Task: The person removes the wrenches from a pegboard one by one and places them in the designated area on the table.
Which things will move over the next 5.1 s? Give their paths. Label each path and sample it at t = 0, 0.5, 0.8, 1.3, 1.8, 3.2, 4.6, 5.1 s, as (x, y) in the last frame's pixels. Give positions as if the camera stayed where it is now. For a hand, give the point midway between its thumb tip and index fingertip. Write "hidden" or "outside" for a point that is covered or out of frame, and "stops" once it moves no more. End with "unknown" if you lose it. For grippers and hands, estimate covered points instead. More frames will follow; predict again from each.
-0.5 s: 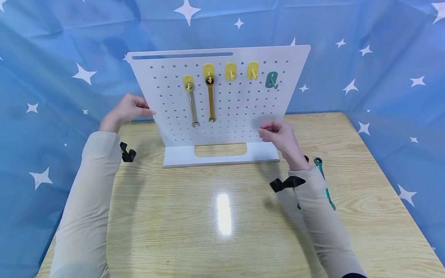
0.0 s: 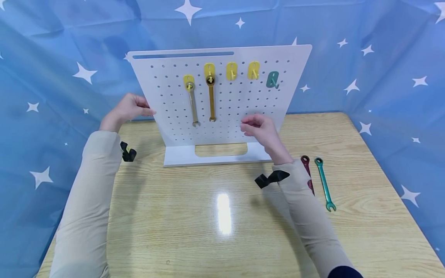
gold wrench: (212, 99) (212, 99) (212, 99) (210, 100) (211, 106) (217, 113) (248, 143) (265, 146)
right hand: (247, 123) (228, 112) (222, 108) (215, 107) (217, 113) (221, 121) (254, 148) (270, 152)

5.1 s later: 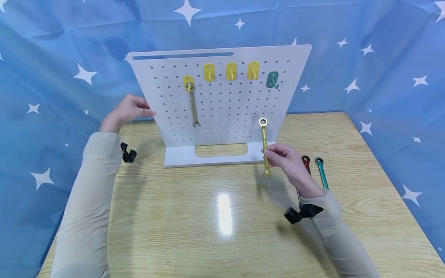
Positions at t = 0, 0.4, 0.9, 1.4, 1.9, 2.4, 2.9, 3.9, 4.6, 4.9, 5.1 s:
gold wrench: (265, 147) (282, 149) (305, 158) (324, 165) (337, 175) (339, 181) stops
right hand: (270, 152) (286, 155) (309, 162) (329, 168) (341, 176) (343, 182) (344, 186) (346, 187) (342, 170) (331, 160) (324, 155)

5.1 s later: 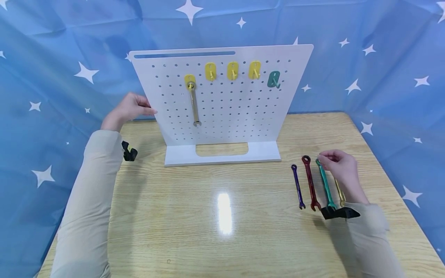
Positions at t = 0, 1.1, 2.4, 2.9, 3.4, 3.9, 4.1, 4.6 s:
right hand: (325, 155) (284, 133) (228, 118) (211, 111) (200, 99) stops

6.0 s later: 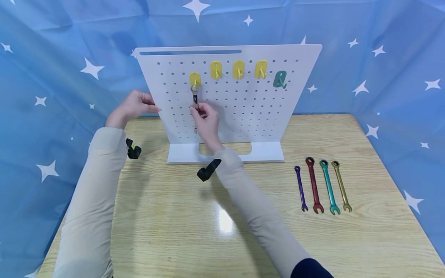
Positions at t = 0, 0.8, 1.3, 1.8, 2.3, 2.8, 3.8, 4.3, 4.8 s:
silver wrench: (196, 109) (201, 120) (200, 116) (218, 127) (235, 139) (257, 150) (325, 165) (349, 175) (352, 181)
right hand: (196, 107) (200, 114) (199, 109) (216, 120) (235, 132) (258, 142) (328, 157) (351, 167) unknown

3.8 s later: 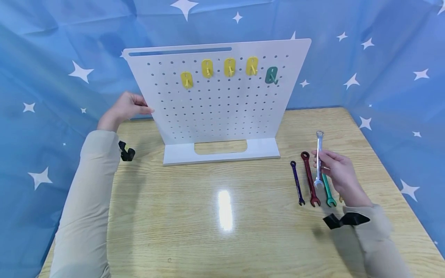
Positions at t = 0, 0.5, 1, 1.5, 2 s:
silver wrench: (319, 159) (343, 168) (347, 174) (350, 179) (349, 179)
right hand: (322, 152) (345, 160) unknown

